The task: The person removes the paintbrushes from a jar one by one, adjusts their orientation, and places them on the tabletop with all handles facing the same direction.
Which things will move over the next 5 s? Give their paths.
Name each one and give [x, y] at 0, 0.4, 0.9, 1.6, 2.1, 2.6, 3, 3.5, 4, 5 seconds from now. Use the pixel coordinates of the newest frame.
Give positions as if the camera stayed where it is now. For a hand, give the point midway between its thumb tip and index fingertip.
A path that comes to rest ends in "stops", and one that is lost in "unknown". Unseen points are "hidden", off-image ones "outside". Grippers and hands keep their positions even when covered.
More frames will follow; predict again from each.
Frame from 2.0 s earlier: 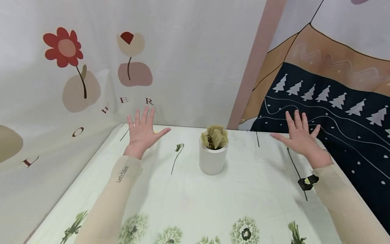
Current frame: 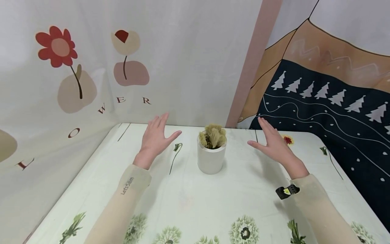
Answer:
orange-handled paintbrush: [204, 140] [204, 140] [204, 140] [204, 140] [204, 140] [204, 140] [204, 140] [206, 142] [205, 138] [197, 131]
left hand: [168, 122] [174, 123] [179, 125] [186, 133] [191, 136] [194, 136] [198, 138] [198, 142] [194, 133] [179, 117]
right hand: [249, 130] [240, 131] [232, 133] [220, 138] stops

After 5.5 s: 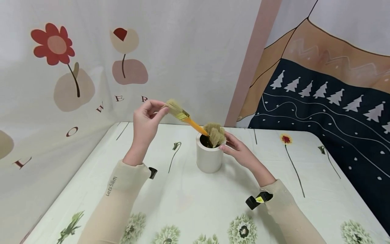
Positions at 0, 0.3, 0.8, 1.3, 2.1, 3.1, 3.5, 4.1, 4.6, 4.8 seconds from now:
orange-handled paintbrush: [186, 119] [179, 114] [168, 112] [162, 115] [157, 123] [158, 134] [160, 136] [162, 136] stops
left hand: [162, 107] [152, 104] [139, 105] [134, 111] [130, 120] [135, 133] [135, 138] [136, 140] [132, 139] [132, 138]

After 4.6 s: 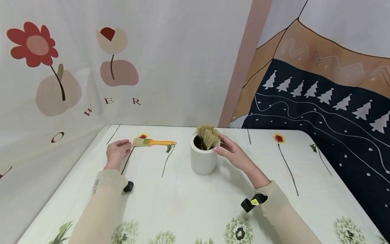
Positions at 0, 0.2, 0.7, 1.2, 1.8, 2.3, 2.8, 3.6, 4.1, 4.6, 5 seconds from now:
left hand: [123, 143] [123, 142] [124, 139] [129, 136] [140, 132] [150, 129] [162, 129] [189, 132] [200, 134] stops

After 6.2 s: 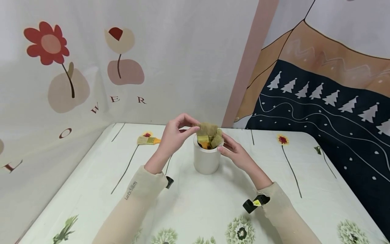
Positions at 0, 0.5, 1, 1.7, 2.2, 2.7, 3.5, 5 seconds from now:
orange-handled paintbrush: [204, 137] [199, 132] [191, 126] [177, 119] [168, 118] [163, 122] [159, 128] [157, 144]
left hand: [194, 127] [183, 118] [170, 110] [152, 107] [142, 107] [138, 112] [135, 120] [130, 142]

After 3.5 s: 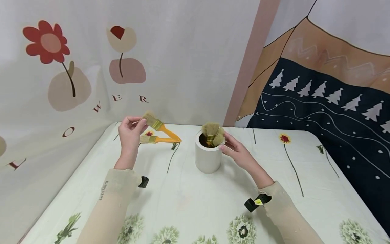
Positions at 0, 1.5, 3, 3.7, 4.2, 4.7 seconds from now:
orange-handled paintbrush: [161, 127] [162, 141] [163, 146] [161, 143] [156, 143] [154, 144]
left hand: [137, 119] [132, 141] [139, 152] [135, 149] [129, 147] [125, 146]

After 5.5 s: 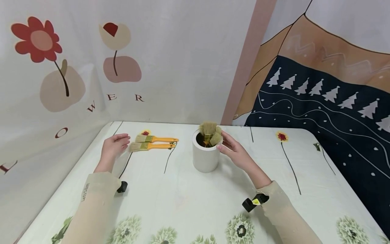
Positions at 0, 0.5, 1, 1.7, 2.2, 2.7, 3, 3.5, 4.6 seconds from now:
left hand: [123, 136] [127, 129] [136, 127] [155, 127] [171, 128] [185, 128] [193, 130] [204, 133] [209, 143]

